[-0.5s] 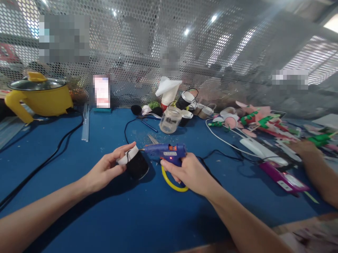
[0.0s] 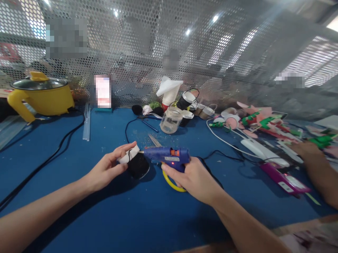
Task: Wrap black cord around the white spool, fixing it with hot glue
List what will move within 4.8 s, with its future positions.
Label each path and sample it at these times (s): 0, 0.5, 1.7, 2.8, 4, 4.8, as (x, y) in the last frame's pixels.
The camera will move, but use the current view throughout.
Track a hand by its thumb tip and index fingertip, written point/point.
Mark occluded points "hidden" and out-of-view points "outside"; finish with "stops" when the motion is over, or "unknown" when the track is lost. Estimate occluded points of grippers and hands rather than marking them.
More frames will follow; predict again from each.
white spool wrapped in black cord: (136, 162) (136, 162) (136, 162) (135, 166) (134, 180) (133, 187)
blue hot glue gun: (169, 156) (167, 161) (185, 120) (183, 113) stops
thin black cord: (127, 134) (127, 135) (124, 134) (122, 137) (142, 141) (144, 140)
left hand: (132, 163)/(137, 158) (131, 163)/(137, 158) (131, 164)/(129, 166) (130, 168)/(125, 170) (127, 175)/(130, 175) (123, 174)/(125, 175)
right hand: (164, 167)/(173, 176) (161, 171)/(170, 180) (179, 123)/(181, 127) (129, 148)/(125, 152) (148, 156)/(153, 161) (147, 168)/(152, 171)

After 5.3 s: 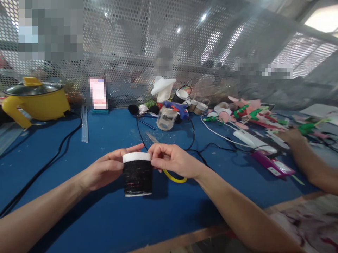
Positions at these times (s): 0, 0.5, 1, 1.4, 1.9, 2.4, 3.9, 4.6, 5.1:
white spool wrapped in black cord: (137, 174) (139, 172) (139, 174) (144, 168) (142, 169) (141, 168) (142, 163) (142, 163) (140, 158)
blue hot glue gun: (178, 109) (178, 109) (178, 109) (178, 109) (178, 109) (178, 109) (176, 109) (182, 96) (175, 138)
thin black cord: (143, 138) (143, 139) (142, 139) (142, 139) (141, 138) (141, 136) (123, 137) stops
left hand: (126, 166)/(131, 165) (138, 172)/(141, 163) (141, 171)/(143, 170) (143, 169)/(145, 166) (143, 165)/(146, 164) (142, 163)/(140, 166) (138, 165)/(137, 166) (139, 163)/(137, 162) (137, 156)/(136, 160)
right hand: (151, 162)/(158, 163) (149, 164)/(154, 167) (149, 165)/(153, 168) (152, 161)/(156, 165) (148, 163)/(152, 166) (153, 158)/(152, 160) (176, 104)/(177, 113) (175, 108)/(175, 109) (166, 147)/(167, 154)

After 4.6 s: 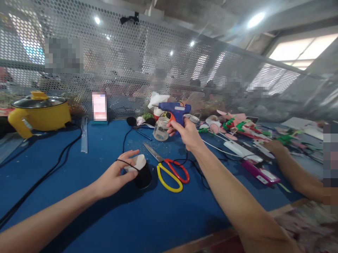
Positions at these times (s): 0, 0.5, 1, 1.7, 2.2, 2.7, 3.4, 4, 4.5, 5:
blue hot glue gun: (176, 112) (170, 147) (164, 162) (164, 163) (164, 162) (164, 163) (164, 161) (166, 159) (165, 160) (165, 157)
left hand: (139, 172)/(136, 171) (137, 165)/(135, 169) stops
right hand: (170, 122)/(171, 122) (163, 157)/(164, 163) (160, 171)/(169, 178) (161, 171)/(169, 179) (160, 171)/(169, 180) (161, 172)/(172, 181) (162, 170)/(174, 180) stops

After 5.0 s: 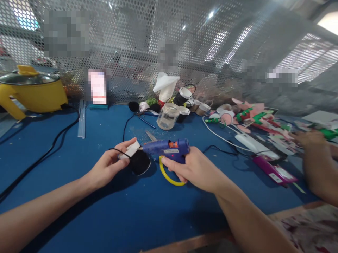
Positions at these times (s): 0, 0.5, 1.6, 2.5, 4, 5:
blue hot glue gun: (168, 149) (168, 146) (165, 155) (167, 146) (168, 146) (179, 125)
right hand: (163, 161)/(178, 174) (163, 158)/(173, 168) (160, 166)/(174, 177) (163, 156)/(173, 167) (163, 156)/(172, 168) (173, 131)/(177, 134)

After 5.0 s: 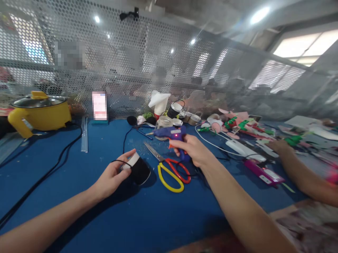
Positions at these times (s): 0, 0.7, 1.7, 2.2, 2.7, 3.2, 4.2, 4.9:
white spool wrapped in black cord: (138, 169) (137, 170) (139, 172) (141, 175) (141, 175) (142, 177) (143, 172) (140, 174)
blue hot glue gun: (173, 136) hidden (174, 121) stops
thin black cord: (124, 146) (121, 147) (134, 150) (142, 151) (143, 153) (139, 151) (137, 148) (136, 148)
left hand: (135, 167)/(138, 164) (134, 169)/(131, 172) (135, 170)/(132, 174) (139, 171)/(138, 174) (139, 170)/(142, 167) (138, 171)/(134, 177) (142, 172)/(142, 170) (142, 169)/(145, 164)

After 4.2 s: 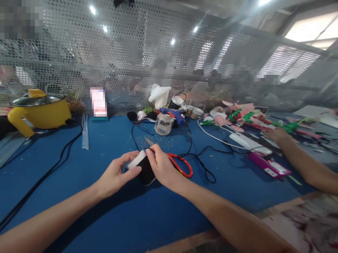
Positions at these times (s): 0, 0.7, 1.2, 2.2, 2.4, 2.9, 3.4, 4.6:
white spool wrapped in black cord: (143, 168) (140, 169) (141, 169) (137, 166) (138, 166) (136, 162) stops
blue hot glue gun: (174, 115) (174, 115) (174, 115) (171, 115) (172, 114) (179, 115) (165, 154) (163, 158)
thin black cord: (136, 143) (135, 144) (134, 144) (129, 140) (130, 140) (130, 139) (133, 140) (132, 141)
left hand: (141, 168)/(142, 165) (141, 165)/(145, 160) (141, 167)/(145, 157) (134, 163)/(134, 168) (134, 165)/(133, 170) (132, 161)/(133, 164) (133, 162)/(137, 160) (134, 162)/(136, 163)
right hand: (147, 149)/(148, 155) (141, 157)/(141, 158) (143, 155)/(144, 158) (173, 110)/(177, 115) (169, 116)/(169, 121) (169, 125)/(169, 126) (160, 162)/(167, 170) (159, 166)/(161, 170)

